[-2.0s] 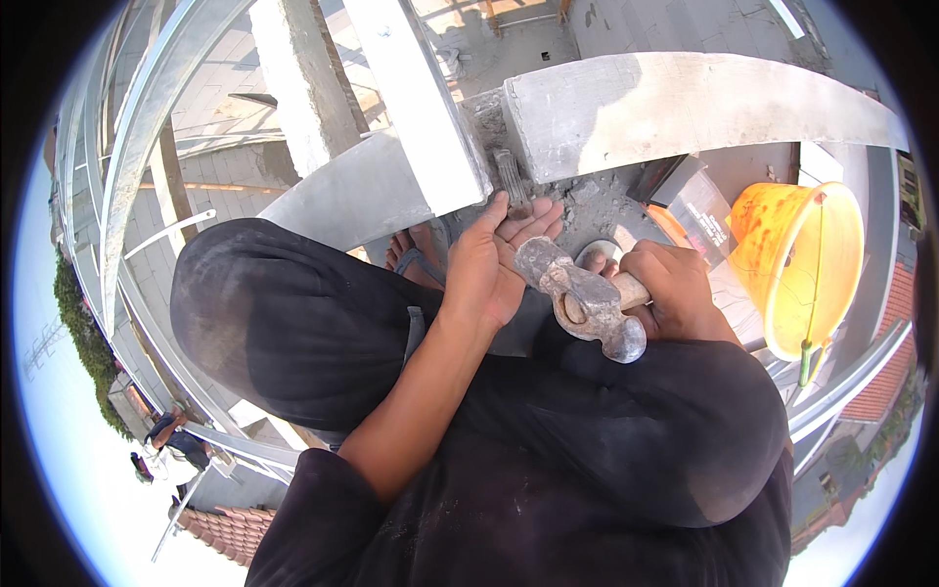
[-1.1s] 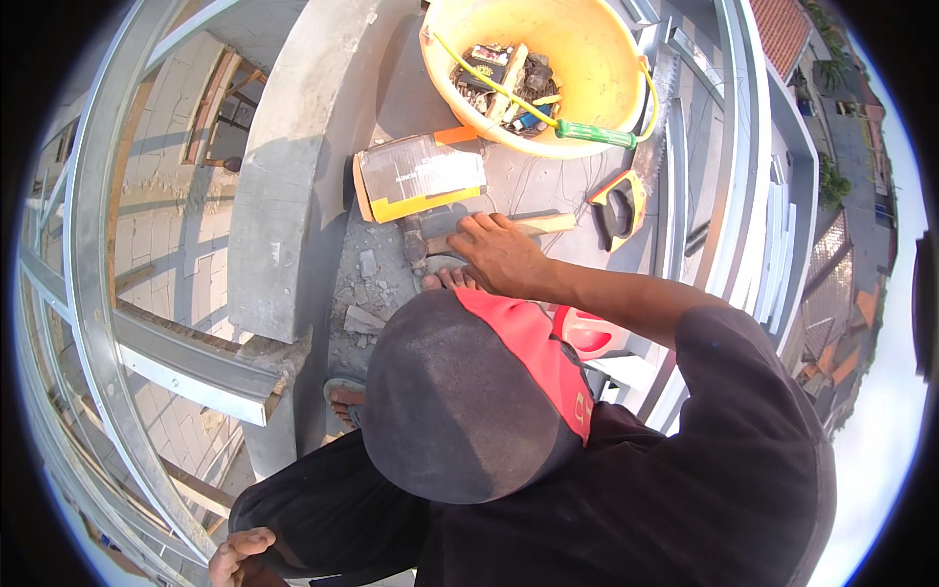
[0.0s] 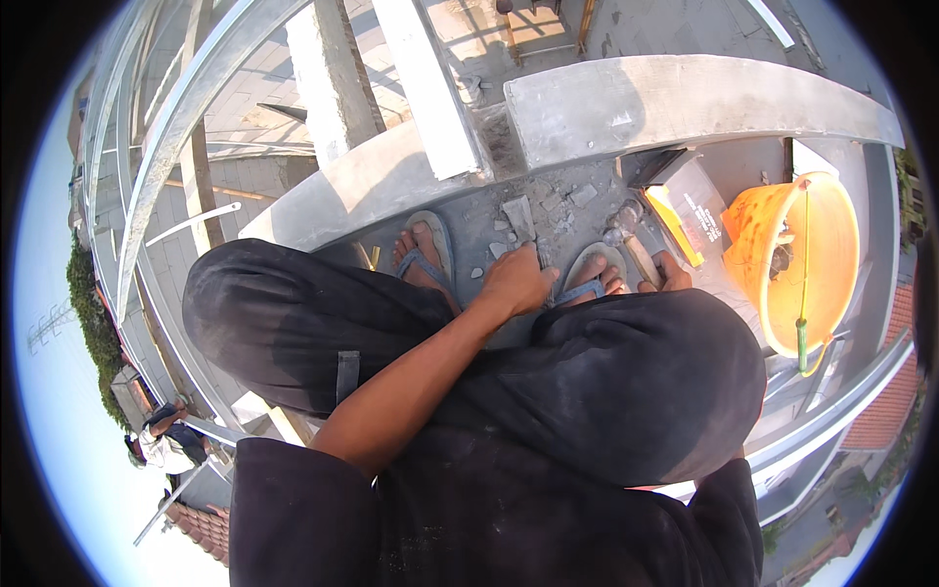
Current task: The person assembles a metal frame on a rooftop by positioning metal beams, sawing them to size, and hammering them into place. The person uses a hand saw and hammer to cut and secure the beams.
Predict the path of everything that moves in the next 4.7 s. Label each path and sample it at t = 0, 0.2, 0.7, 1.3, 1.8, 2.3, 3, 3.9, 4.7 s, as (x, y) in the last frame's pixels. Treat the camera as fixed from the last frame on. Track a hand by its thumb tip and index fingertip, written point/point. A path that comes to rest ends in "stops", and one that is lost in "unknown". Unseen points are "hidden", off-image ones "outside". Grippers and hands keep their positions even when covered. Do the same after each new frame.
short metal chisel: (540, 257) (526, 230) (517, 213) (539, 253) (180, 152) (301, 143) (299, 140) (316, 133) (323, 122)
hand saw with orange handle: (730, 367) (730, 367) (730, 367) (730, 367) (730, 367) (730, 367) (730, 367) (747, 483) (567, 332)
left hand: (544, 269)/(535, 256) (539, 234)/(534, 238) (530, 219)/(530, 220) (528, 270)/(521, 260) (193, 153)/(209, 142) (309, 144)/(312, 151) (311, 137)/(310, 157) (329, 135)/(317, 136) (332, 130)/(323, 128)
right hand: (642, 285)/(651, 270) (631, 269)/(638, 256) (627, 271)/(640, 258) (618, 262)/(630, 243) (607, 259)/(609, 222) (596, 276)/(603, 259) (704, 356)/(702, 358) (716, 520)/(713, 516) (561, 459)/(603, 424)

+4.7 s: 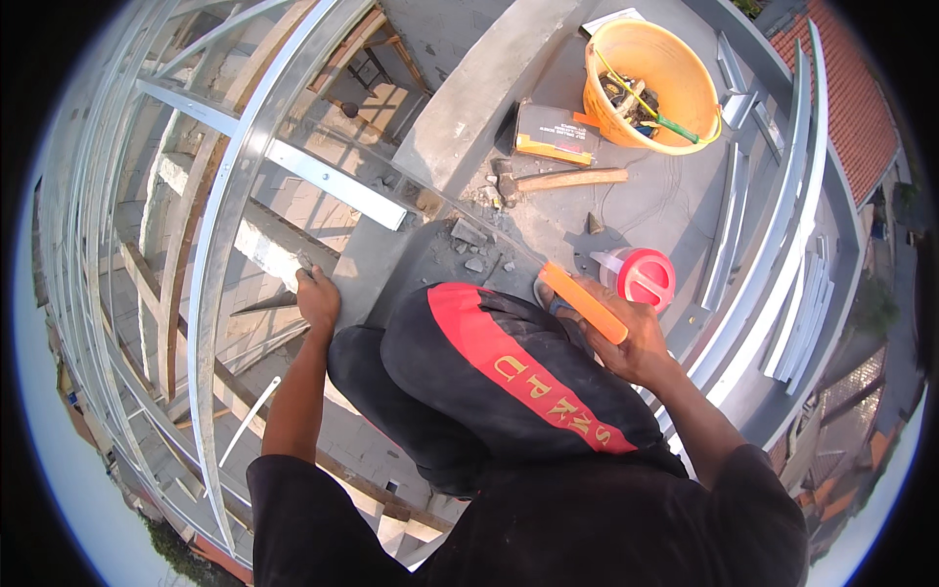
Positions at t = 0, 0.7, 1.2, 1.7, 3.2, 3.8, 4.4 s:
hand saw with orange handle: (506, 242) (456, 219) (443, 209) (486, 241) (454, 214) (480, 241) (446, 218)
right hand: (587, 326)/(581, 277) (503, 280)/(496, 239) (509, 263)/(495, 230) (545, 297)/(532, 263) (523, 265)/(510, 238) (543, 293)/(528, 262) (517, 283)/(498, 252)

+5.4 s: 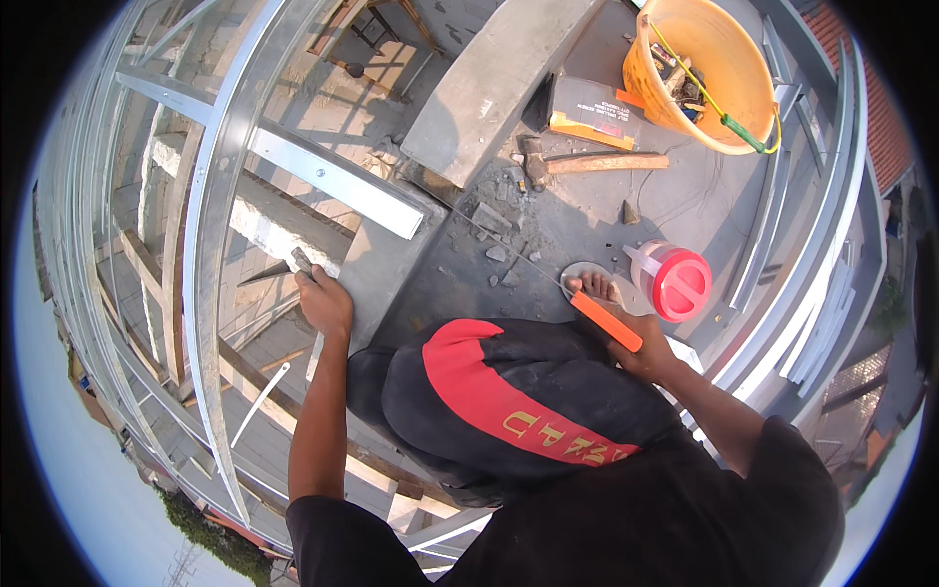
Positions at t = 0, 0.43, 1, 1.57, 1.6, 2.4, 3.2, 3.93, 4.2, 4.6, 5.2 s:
ball-peen hammer with wooden handle: (581, 163) (581, 163) (581, 163) (581, 163) (581, 163) (581, 163) (581, 163) (582, 170) (577, 190) (601, 239) (596, 243)
short metal chisel: (304, 263) (306, 264) (305, 261) (303, 263) (303, 261) (304, 260) (315, 315) (485, 215) (484, 216) (478, 209) (475, 210)
hand saw with orange handle: (536, 266) (527, 261) (465, 218) (542, 270) (540, 271) (694, 181) (749, 107) (735, 101) stops
left hand: (315, 266)/(308, 271) (319, 267)/(315, 275) (316, 265)/(307, 268) (314, 264)/(308, 271) (315, 264)/(309, 272) (319, 262)/(308, 266) (311, 307)/(322, 299) (494, 217)/(501, 219) (489, 216)/(495, 216) (492, 213)/(500, 215) (482, 207)/(492, 208)
right hand: (603, 336)/(589, 297) (573, 315)/(555, 276) (523, 283)/(508, 237) (587, 319)/(570, 275) (596, 325)/(581, 283) (761, 333)/(770, 278) (732, 195)/(752, 156) (587, 178)/(582, 156) (581, 204)/(587, 184) (598, 253)/(595, 236) (600, 246)/(600, 241)

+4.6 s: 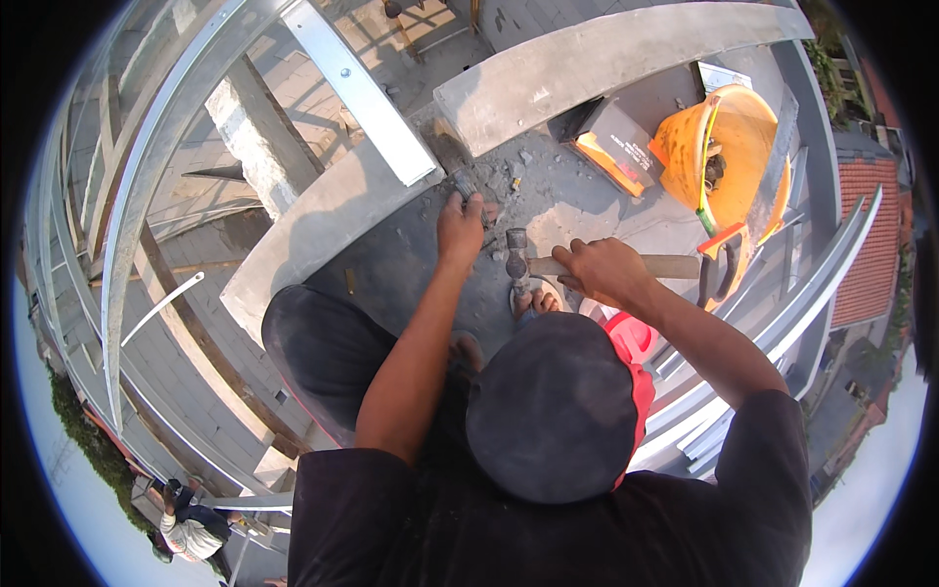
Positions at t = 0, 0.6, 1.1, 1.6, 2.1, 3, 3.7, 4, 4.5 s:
ball-peen hammer with wooden handle: (575, 266) (568, 267) (565, 263) (553, 221) (575, 279) (579, 271) (529, 264) (528, 265) (534, 247)
left hand: (478, 196)/(483, 201) (472, 186)/(478, 191) (470, 182)/(481, 190) (450, 168)/(471, 176) (463, 193)/(479, 217) (464, 189)/(480, 203) (463, 178)/(472, 191) stops
right hand: (567, 278)/(571, 260) (571, 272)/(572, 267) (569, 279)/(568, 256) (548, 249)/(554, 221) (568, 298)/(574, 277) (578, 292)/(585, 268) (528, 292)/(540, 268) (519, 295)/(536, 271) (528, 281)/(545, 258)

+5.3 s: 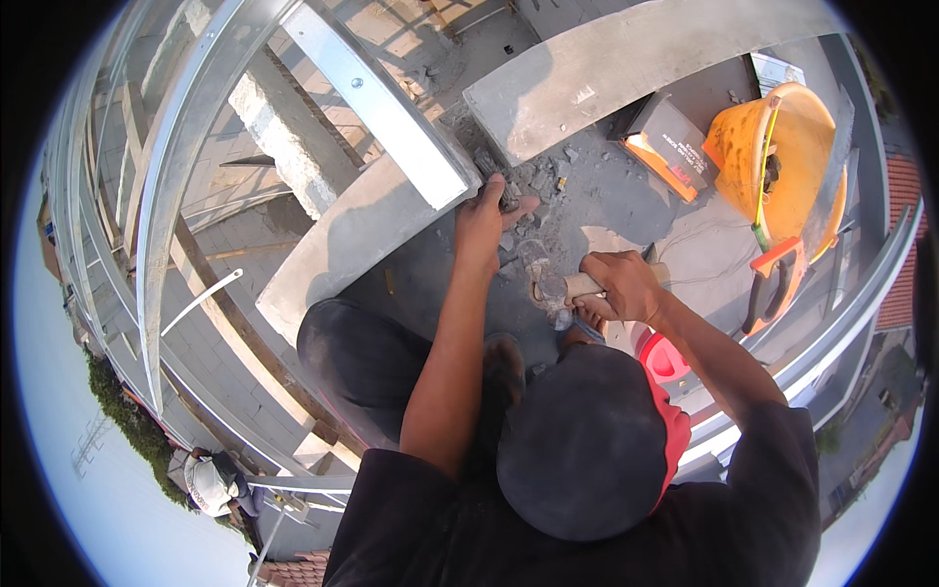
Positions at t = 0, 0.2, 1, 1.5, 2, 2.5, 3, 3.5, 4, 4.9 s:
ball-peen hammer with wooden handle: (584, 285) (598, 266) (656, 236) stops
short metal chisel: (497, 181) (495, 185) (307, 191) (341, 167) (341, 168) (355, 159) (359, 147) (362, 143) hidden hidden
left hand: (496, 175)/(510, 181) (508, 197)/(511, 206) (311, 176)/(310, 166) (348, 167)/(343, 162) (347, 165)/(341, 164) (358, 159)/(358, 161) (365, 156)/(369, 154) (364, 153)/(366, 151) (311, 97)/(348, 103) (310, 55)/(369, 29)
right hand: (576, 297)/(593, 269) (590, 282)/(613, 267) (504, 216)/(499, 178) (502, 201)/(488, 136) (519, 232)/(506, 187) (622, 250)/(620, 246) (504, 191)/(513, 180) (605, 126)/(620, 142) (364, 29)/(433, 31) (317, 54)/(377, 66)

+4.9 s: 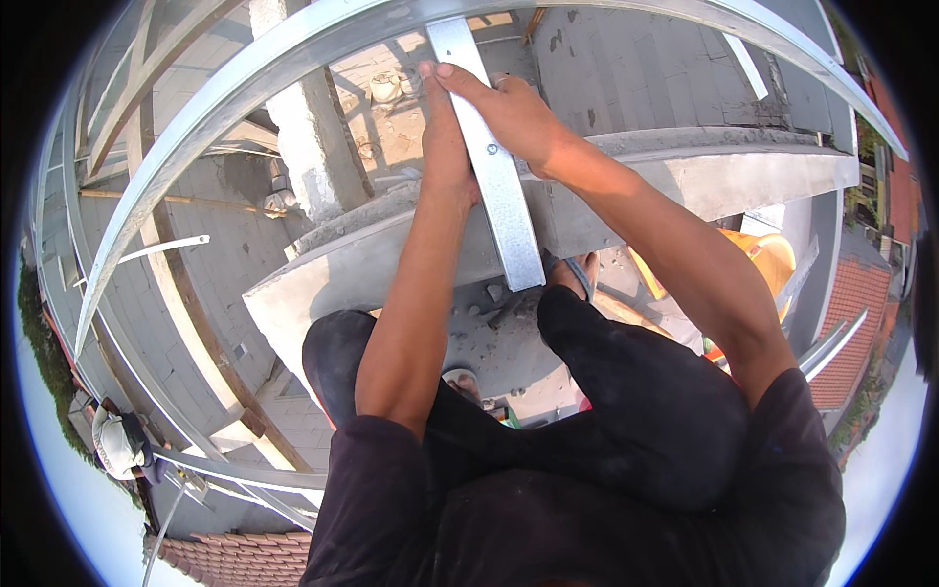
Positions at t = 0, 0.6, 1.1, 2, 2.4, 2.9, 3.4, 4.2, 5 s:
galvanized metal rafter beam: (491, 150) (496, 149) (503, 147) (518, 141) (516, 138) (520, 141) (526, 146) (533, 155) (533, 155)
left hand: (431, 70)/(494, 76) (443, 67)/(513, 94) (451, 72)/(517, 90) (500, 70)/(503, 78) (504, 71)/(507, 83) (506, 72)/(504, 84) (523, 65)/(514, 84) (496, 171)/(436, 153) (500, 175)/(472, 181)
right hand: (442, 76)/(467, 105) (472, 69)/(488, 104) (482, 86)/(512, 106) (502, 80)/(490, 101) (509, 72)/(499, 104) (522, 75)/(512, 106) (622, 320)/(629, 307) (596, 306)/(610, 296) outside/(159, 561)

